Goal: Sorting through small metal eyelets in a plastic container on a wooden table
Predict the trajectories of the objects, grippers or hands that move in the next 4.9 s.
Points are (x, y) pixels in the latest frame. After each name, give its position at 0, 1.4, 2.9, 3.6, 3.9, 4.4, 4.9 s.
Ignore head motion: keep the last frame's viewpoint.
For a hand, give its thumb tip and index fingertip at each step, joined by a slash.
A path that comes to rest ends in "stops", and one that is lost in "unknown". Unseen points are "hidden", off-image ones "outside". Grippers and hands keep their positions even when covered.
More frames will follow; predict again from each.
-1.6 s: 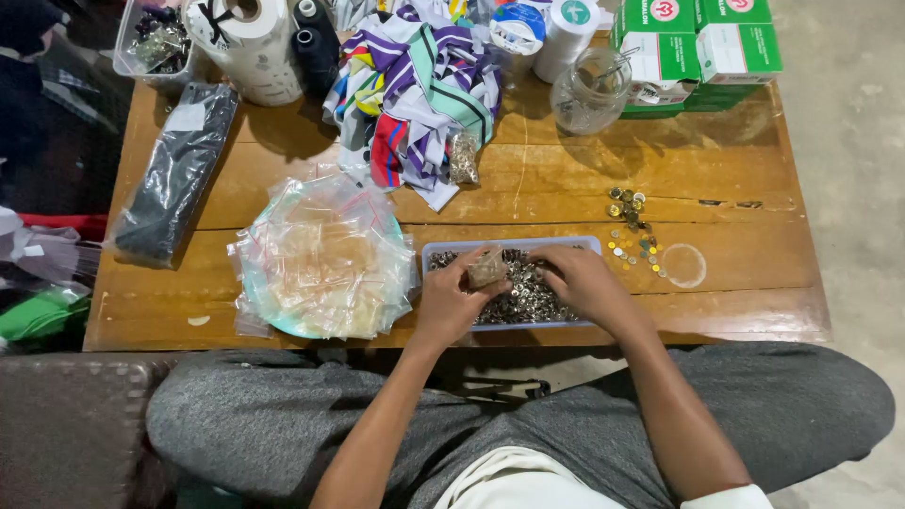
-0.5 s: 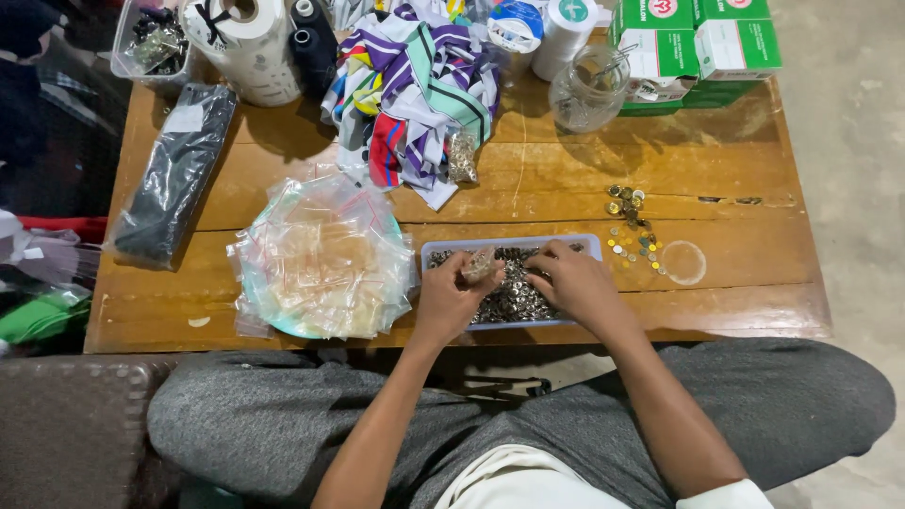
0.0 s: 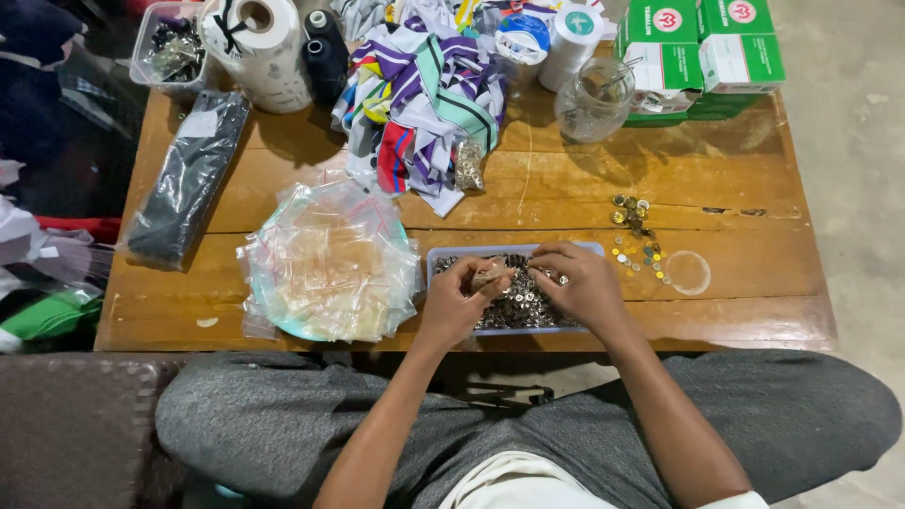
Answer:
small clear plastic bag of metal eyelets: (489, 276) (491, 274) (487, 280) (504, 290) (505, 291) (497, 288) (486, 281)
left hand: (508, 279)/(498, 270) (498, 269)/(499, 272) (511, 282)/(505, 280) (517, 312)/(513, 281) (517, 310)/(511, 276) (511, 287)/(512, 284) (500, 277)/(501, 274)
right hand: (532, 274)/(528, 266) (531, 294)/(521, 281) (534, 281)/(526, 270) (524, 284)/(521, 273) (525, 290)/(519, 275) (536, 271)/(528, 263) (525, 297)/(516, 287)

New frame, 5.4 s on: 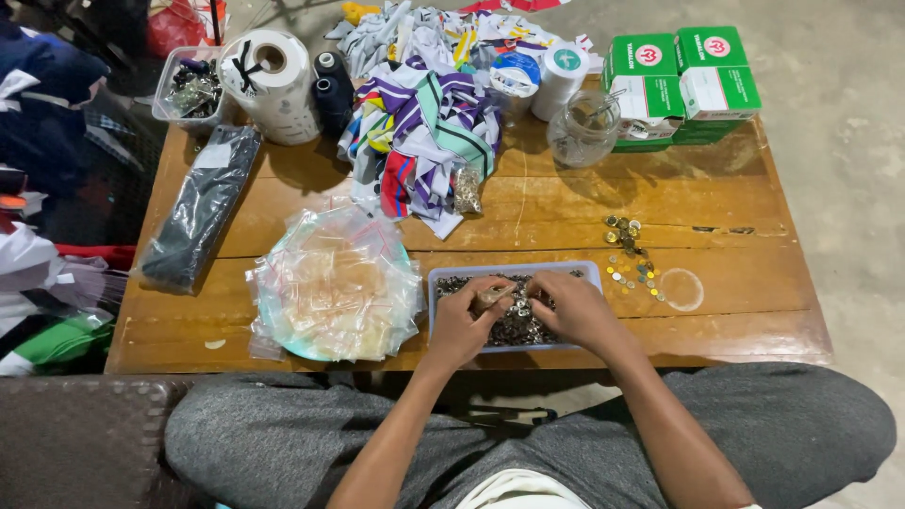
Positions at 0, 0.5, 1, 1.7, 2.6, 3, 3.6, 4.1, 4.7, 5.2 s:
left hand: (508, 296)/(507, 281) (517, 312)/(503, 273) (514, 306)/(501, 273) (502, 300)/(498, 279) (504, 301)/(500, 280) (507, 300)/(505, 281) (514, 306)/(514, 294) (511, 322)/(517, 296) (516, 323)/(515, 302) (513, 311)/(511, 298)

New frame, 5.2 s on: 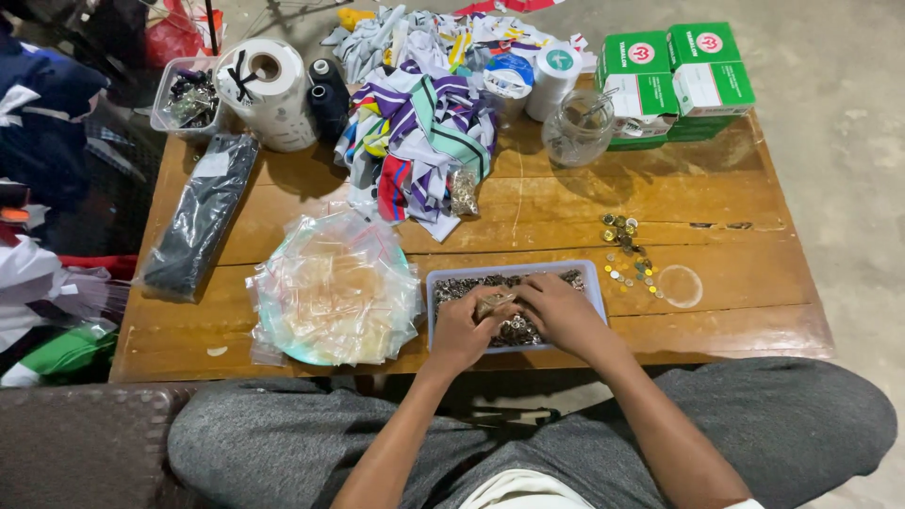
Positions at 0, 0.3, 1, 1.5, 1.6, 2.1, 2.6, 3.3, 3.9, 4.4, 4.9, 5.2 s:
small clear plastic bag of metal eyelets: (492, 304) (492, 302) (486, 300) (486, 299) (487, 300) (482, 299) (483, 297) (488, 298) (495, 309) (485, 298) (467, 279) (461, 275)
left hand: (510, 311)/(507, 299) (506, 304)/(504, 297) (504, 295)/(506, 300) (501, 294)/(503, 297) (501, 294)/(505, 300) (499, 293)/(502, 296) (500, 295)/(500, 296) (513, 302)/(502, 287) (514, 321)/(509, 300) (506, 309)/(499, 285) (487, 294)/(475, 256) (484, 289)/(467, 254)
right hand: (521, 309)/(516, 296) (530, 307)/(519, 292) (513, 314)/(511, 304) (522, 303)/(513, 293) (519, 302)/(514, 289) (520, 294)/(525, 279) (522, 300)/(510, 285) (518, 307)/(512, 296) (510, 307)/(502, 297) (527, 295)/(521, 278) (529, 298)/(519, 285) (519, 296)/(514, 283)

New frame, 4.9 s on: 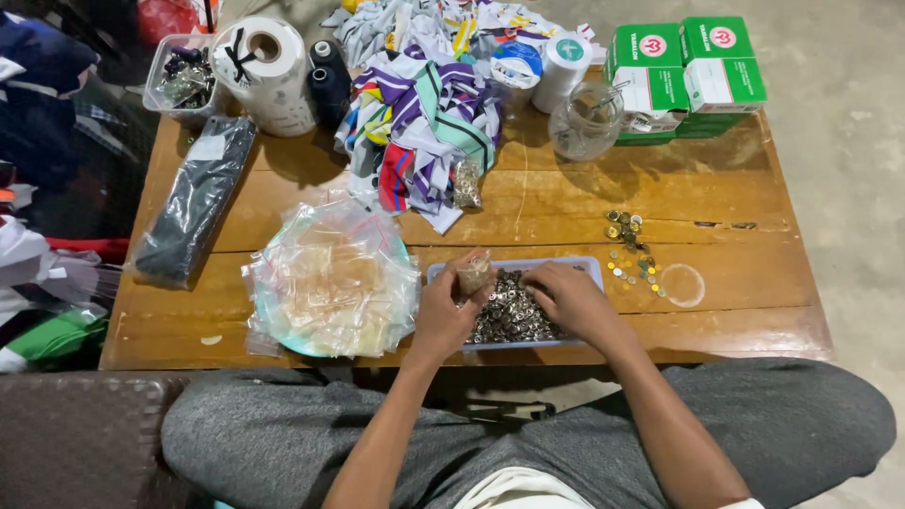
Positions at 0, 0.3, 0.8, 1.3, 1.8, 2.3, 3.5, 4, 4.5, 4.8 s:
small clear plastic bag of metal eyelets: (472, 273) (466, 269) (465, 270) (470, 272) (483, 286) (494, 296) stops
left hand: (492, 289)/(482, 249) (490, 284)/(473, 248) (495, 284)/(470, 246) (490, 282)/(478, 252) (507, 293)/(496, 266) (514, 306)/(504, 285) (511, 319)/(518, 283) (520, 314)/(514, 284) (501, 319)/(511, 297) (497, 317)/(516, 294)
right hand: (533, 293)/(523, 280) (523, 291)/(518, 278) (515, 302)/(506, 290) (524, 304)/(526, 293) (524, 294)/(520, 284) (529, 281)/(524, 270) (516, 299)/(507, 293) stops

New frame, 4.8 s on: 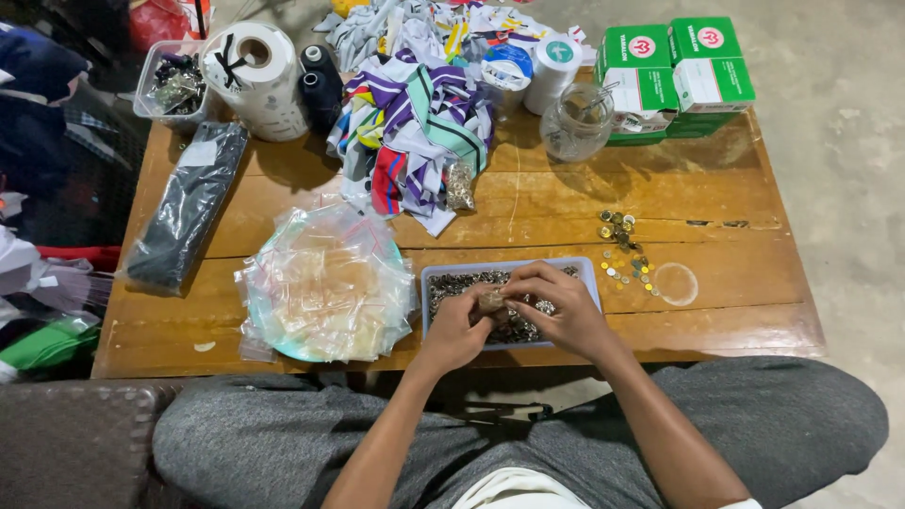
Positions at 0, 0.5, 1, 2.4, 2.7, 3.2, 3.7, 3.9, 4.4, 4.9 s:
small clear plastic bag of metal eyelets: (489, 303) (490, 304) (494, 308) (475, 296) (477, 297) (472, 294) stops
left hand: (489, 319)/(507, 296) (486, 320)/(505, 290) (494, 317)/(508, 295) (497, 292)/(489, 291) (497, 292)/(489, 292) (497, 292)/(485, 290) stops
right hand: (509, 302)/(502, 293) (514, 300)/(506, 293) (512, 301)/(507, 294) (517, 299)/(510, 288) (516, 301)/(507, 289) (505, 317)/(499, 300) (510, 301)/(510, 295) (511, 301)/(508, 288) (509, 307)/(501, 292) (530, 281)/(513, 269)

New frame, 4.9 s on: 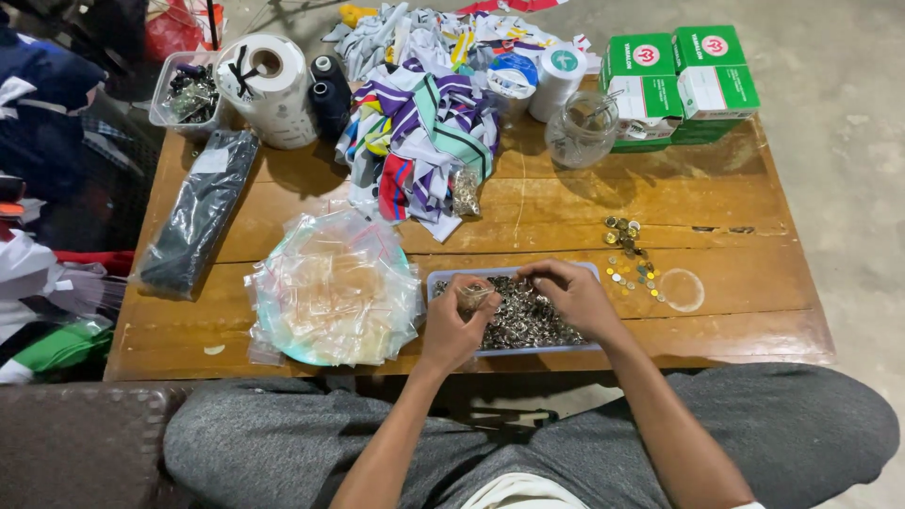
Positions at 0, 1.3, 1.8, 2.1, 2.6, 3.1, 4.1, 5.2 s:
small clear plastic bag of metal eyelets: (474, 297) (454, 288) (467, 294) (490, 301) (493, 309) (502, 304) stops
left hand: (499, 296)/(489, 292) (470, 277)/(465, 281) (492, 293)/(480, 291) (507, 317)/(505, 293) (496, 316)/(508, 298) (499, 329)/(493, 312) (500, 317)/(508, 302) (504, 310)/(516, 301)
right hand: (536, 286)/(520, 274) (489, 306)/(487, 296) (514, 294)/(504, 283) (517, 293)/(510, 282) (517, 311)/(503, 300) (517, 304)/(513, 291) stops

